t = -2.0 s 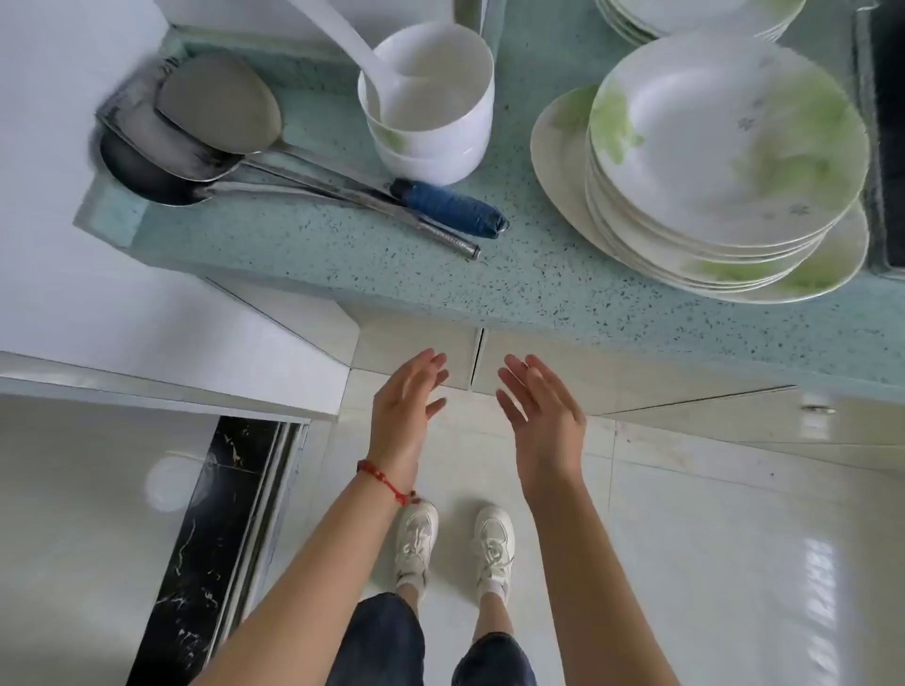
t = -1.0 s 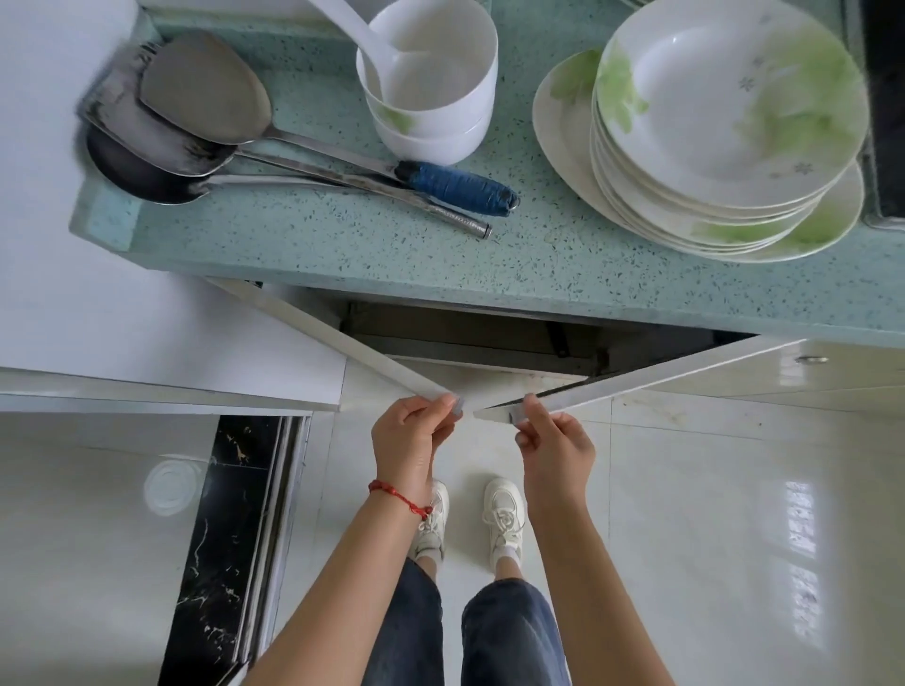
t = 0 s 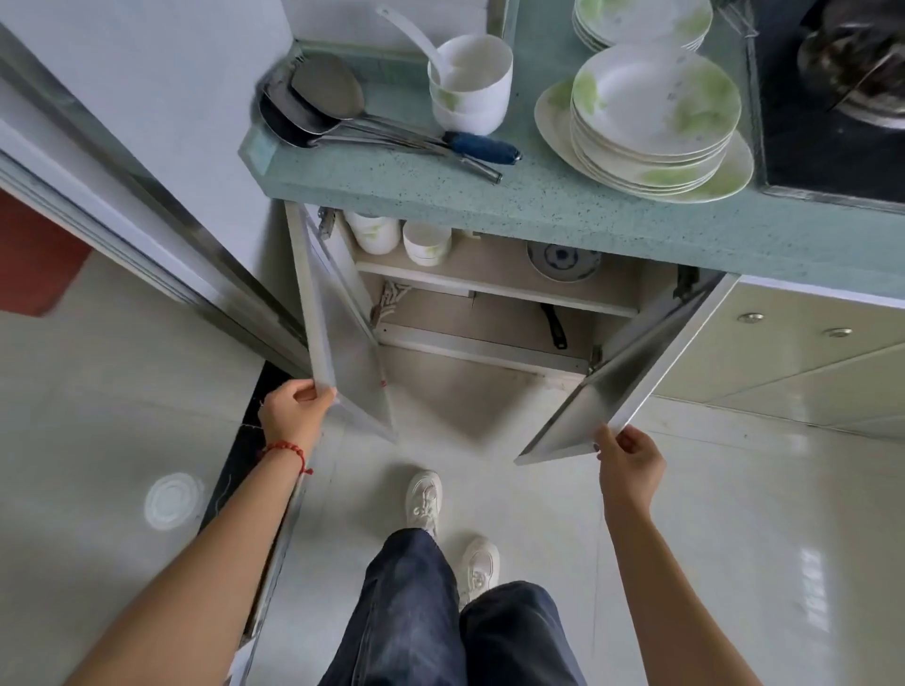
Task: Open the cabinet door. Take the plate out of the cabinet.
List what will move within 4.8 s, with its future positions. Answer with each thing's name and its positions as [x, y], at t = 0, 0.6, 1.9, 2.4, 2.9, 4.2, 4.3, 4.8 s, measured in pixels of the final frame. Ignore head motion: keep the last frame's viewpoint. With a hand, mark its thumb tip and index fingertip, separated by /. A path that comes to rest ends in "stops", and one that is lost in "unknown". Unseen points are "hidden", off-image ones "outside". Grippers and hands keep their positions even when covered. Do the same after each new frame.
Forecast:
cabinet door with foil lining: [338, 332] [324, 336] [384, 337] stops
cabinet door with foil lining: [636, 376] [655, 397] [676, 386] stops
blue and white floral plate: [564, 259] [564, 259] [564, 259] [564, 259] [564, 259] [556, 265] [554, 270] [557, 329]
left hand: [334, 389]/[324, 385] [278, 400]/[270, 395] [491, 386]/[480, 353] [518, 334]/[504, 314] [528, 291]/[521, 270] [522, 255]/[528, 256] [519, 261]/[527, 262] [512, 327]/[521, 318]
right hand: [599, 429]/[599, 435] [689, 495]/[688, 491] [594, 389]/[610, 366] [577, 351]/[592, 335] [581, 300]/[596, 287] [598, 267]/[590, 271] [596, 273]/[590, 275] [597, 339]/[592, 337]

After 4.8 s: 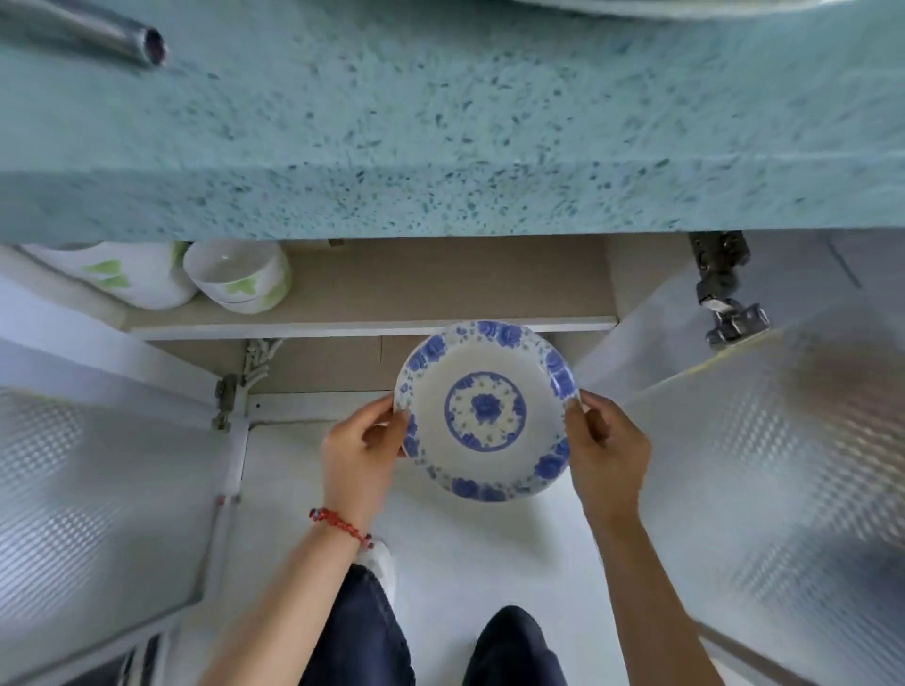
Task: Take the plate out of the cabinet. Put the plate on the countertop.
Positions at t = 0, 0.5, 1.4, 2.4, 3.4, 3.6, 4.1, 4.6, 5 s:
blue and white floral plate: [486, 410] outside hidden hidden hidden hidden hidden hidden hidden
left hand: [404, 413]/[414, 394] [349, 678]/[359, 615] unknown
right hand: [571, 400]/[560, 400] [831, 674]/[790, 641] unknown

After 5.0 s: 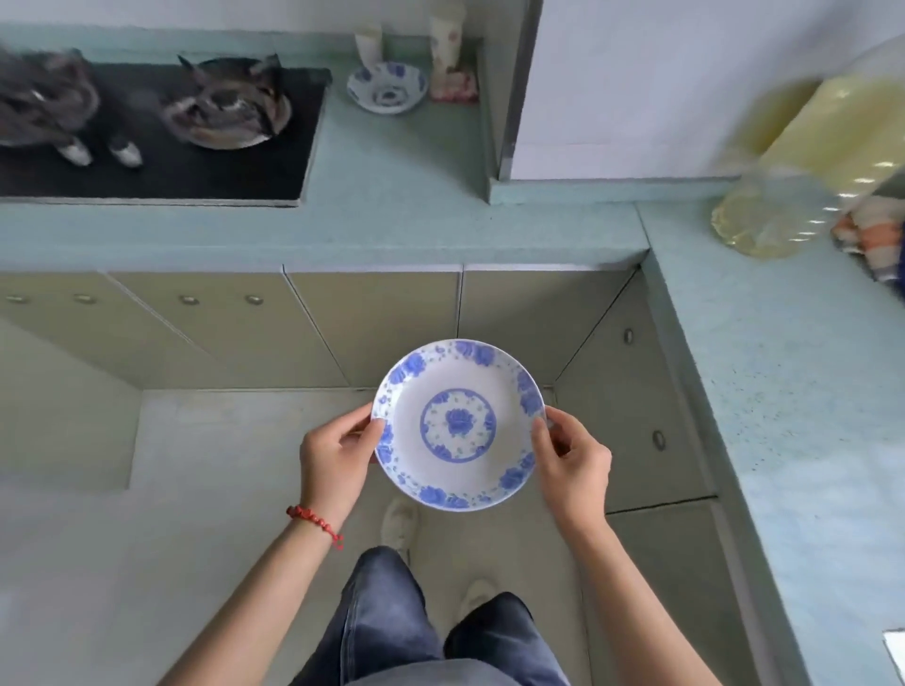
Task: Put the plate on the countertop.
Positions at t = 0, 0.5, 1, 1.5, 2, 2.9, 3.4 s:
blue and white floral plate: [458, 424] [385, 275] [377, 202] [392, 168] [391, 171] [394, 155] [395, 150]
left hand: [378, 421]/[384, 397] [319, 274]/[320, 257] [322, 202]/[319, 193] [345, 169]/[339, 164] [347, 172]/[343, 167] [353, 151]/[350, 148] [356, 149]/[350, 147]
right hand: [537, 419]/[532, 413] [452, 271]/[445, 272] [430, 194]/[426, 192] [439, 159]/[438, 161] [434, 166]/[433, 165] [436, 153]/[436, 156] [433, 143]/[437, 147]

